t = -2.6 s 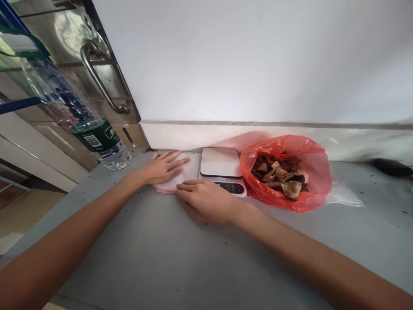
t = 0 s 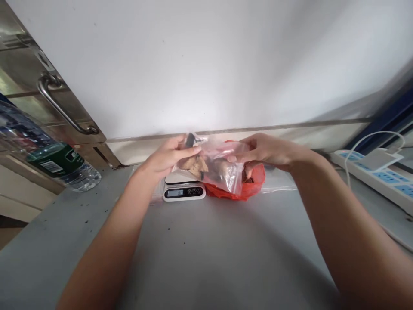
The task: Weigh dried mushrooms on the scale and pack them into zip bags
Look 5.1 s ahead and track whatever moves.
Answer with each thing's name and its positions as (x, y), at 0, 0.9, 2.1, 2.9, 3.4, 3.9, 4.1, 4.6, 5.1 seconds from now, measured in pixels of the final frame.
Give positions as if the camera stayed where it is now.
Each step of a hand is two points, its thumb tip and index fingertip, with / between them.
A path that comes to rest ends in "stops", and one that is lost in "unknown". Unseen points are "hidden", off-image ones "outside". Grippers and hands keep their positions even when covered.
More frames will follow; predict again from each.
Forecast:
clear zip bag: (213, 162) (199, 170) (193, 175) (193, 179) (194, 172) (191, 176) (196, 176) (215, 132) (226, 137)
left hand: (206, 152)/(201, 148) (212, 178)/(202, 185) (206, 174)/(204, 186) (205, 177)/(202, 190) (187, 167)/(184, 178) (194, 167)/(188, 176) (198, 167)/(195, 177) (192, 135)/(192, 133) (203, 122)/(201, 125)
right hand: (222, 166)/(233, 165) (197, 175)/(223, 173) (196, 171)/(211, 176) (208, 173)/(218, 177) (208, 164)/(231, 164) (204, 164)/(211, 174) (209, 177)/(206, 172) (211, 151)/(209, 108) unknown

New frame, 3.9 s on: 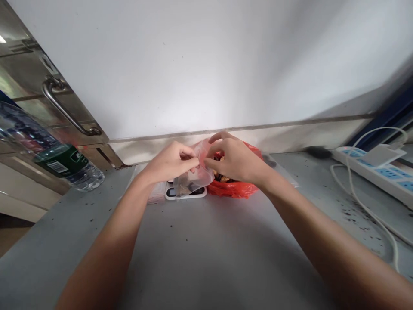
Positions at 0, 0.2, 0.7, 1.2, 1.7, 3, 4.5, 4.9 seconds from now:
clear zip bag: (193, 174) (197, 174) (216, 130) (228, 134) (244, 127) (138, 184) (141, 179) (141, 179)
clear zip bag: (283, 172) (283, 172) (283, 172) (283, 172) (283, 172) (283, 172) (283, 172) (296, 170)
left hand: (195, 166)/(190, 174) (200, 165)/(197, 175) (193, 134)/(193, 132) (204, 121)/(202, 124) (238, 111)/(232, 116) (119, 163)/(131, 172) (226, 174)/(232, 178) (240, 172)/(238, 178)
right hand: (206, 162)/(212, 172) (211, 175)/(208, 170) (211, 150)/(209, 107) unknown

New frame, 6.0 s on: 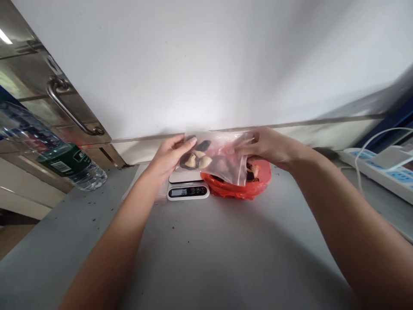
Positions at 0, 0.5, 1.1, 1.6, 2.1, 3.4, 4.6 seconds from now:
clear zip bag: (214, 157) (202, 166) (204, 164) (206, 164) (217, 141) (250, 120) (142, 181)
left hand: (204, 141)/(196, 147) (198, 150)/(194, 153) (206, 172)/(202, 184) (209, 158)/(209, 168) (197, 138)/(198, 142) (240, 97)/(239, 100) (123, 168)/(132, 172)
right hand: (221, 158)/(235, 157) (213, 171)/(232, 172) (210, 174)/(232, 172) (212, 175)/(209, 168) (223, 162)/(216, 119) (253, 157)/(249, 151) (144, 172)/(141, 176)

